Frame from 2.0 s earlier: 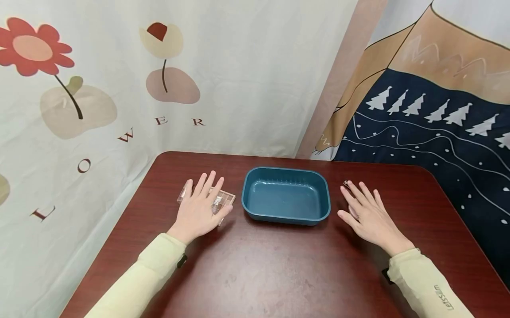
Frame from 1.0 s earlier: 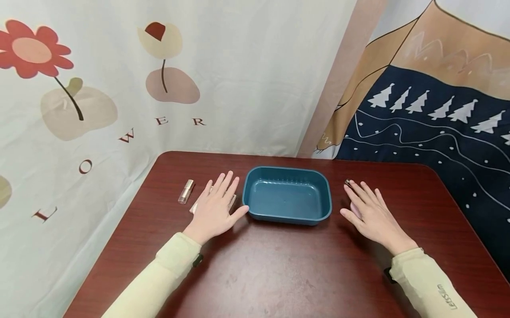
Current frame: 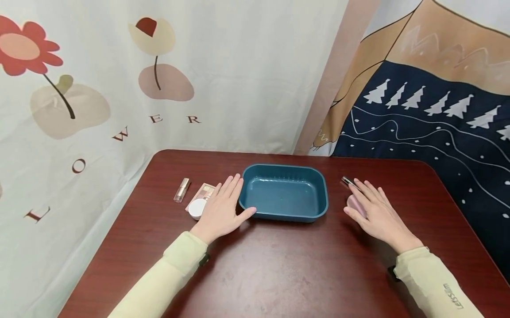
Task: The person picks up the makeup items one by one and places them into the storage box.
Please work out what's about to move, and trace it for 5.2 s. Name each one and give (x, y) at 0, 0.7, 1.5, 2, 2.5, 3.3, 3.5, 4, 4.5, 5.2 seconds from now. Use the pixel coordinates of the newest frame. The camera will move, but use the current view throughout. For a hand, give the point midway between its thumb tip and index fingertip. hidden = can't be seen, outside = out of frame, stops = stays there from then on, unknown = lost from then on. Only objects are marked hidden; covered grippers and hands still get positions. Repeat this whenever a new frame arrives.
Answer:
round pink compact: (357, 206) (357, 206) (357, 206) (357, 206) (357, 206) (356, 205) (354, 205) (345, 199) (336, 194) (318, 192)
right hand: (342, 198) (344, 200) (350, 207) (352, 211) (352, 211) (352, 208) (350, 207) (342, 200) (334, 195) (315, 196)

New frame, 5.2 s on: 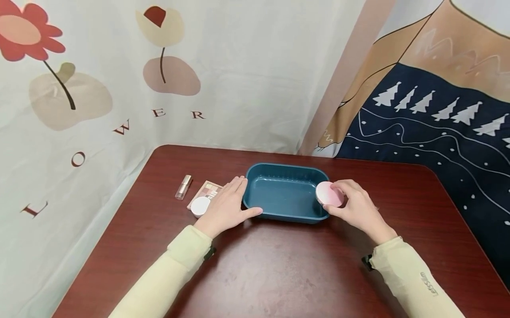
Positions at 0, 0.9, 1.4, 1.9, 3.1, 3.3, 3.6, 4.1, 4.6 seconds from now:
round pink compact: (330, 194) (317, 196) (313, 198) (311, 201) (307, 206) stops
right hand: (322, 197) (309, 199) (305, 201) (303, 203) (300, 208) (299, 208) (300, 208) (300, 207) (308, 195)

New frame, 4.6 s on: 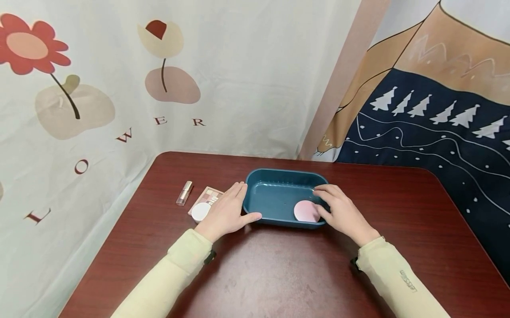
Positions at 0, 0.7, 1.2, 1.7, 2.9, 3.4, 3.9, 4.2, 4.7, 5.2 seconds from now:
slim black makeup pen: hidden hidden hidden (345, 222) (344, 214) (346, 205) (341, 199) (334, 196) (325, 193) (319, 192)
right hand: (308, 200) (332, 196) (332, 208) (331, 213) (335, 211) (338, 204) (334, 198) (326, 194) (317, 192) (310, 190)

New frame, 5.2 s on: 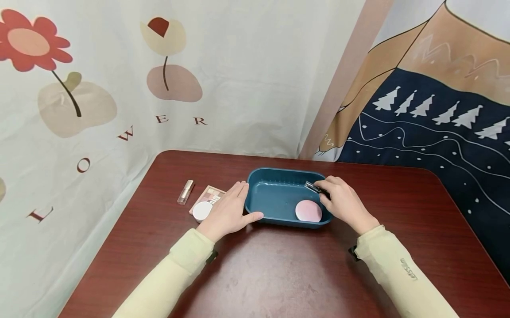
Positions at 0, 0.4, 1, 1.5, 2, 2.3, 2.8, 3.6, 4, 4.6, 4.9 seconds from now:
slim black makeup pen: (321, 192) (312, 193) (306, 196) (304, 196) (303, 199) stops
right hand: (311, 190) (302, 192) (296, 195) (294, 196) (292, 198) (292, 200) (292, 199) (307, 193) (317, 193) (322, 201) (323, 207)

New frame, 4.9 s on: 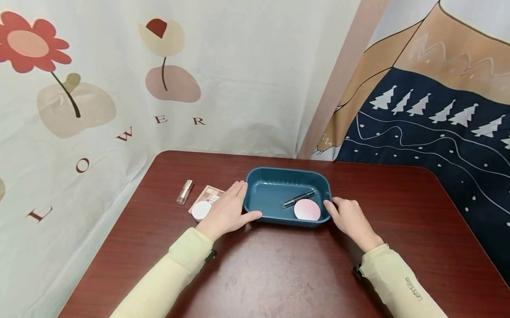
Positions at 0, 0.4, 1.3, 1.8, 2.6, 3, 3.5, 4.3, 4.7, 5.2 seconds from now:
small round white-lidded jar: (202, 210) (202, 210) (202, 210) (202, 210) (203, 210) (202, 210) (207, 209) (222, 201) (234, 196) (251, 196)
left hand: (245, 198) (246, 198) (228, 204) (206, 203) (201, 206) (202, 206) (206, 205) (221, 197) (233, 193) (250, 193)

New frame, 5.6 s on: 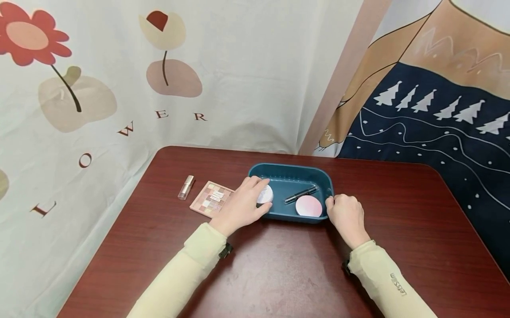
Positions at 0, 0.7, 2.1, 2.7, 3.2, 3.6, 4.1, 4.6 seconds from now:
small round white-lidded jar: (264, 195) (272, 195) stops
left hand: (263, 192) (272, 193) (271, 196) (271, 194) (263, 186) (235, 184) (221, 192) (219, 197)

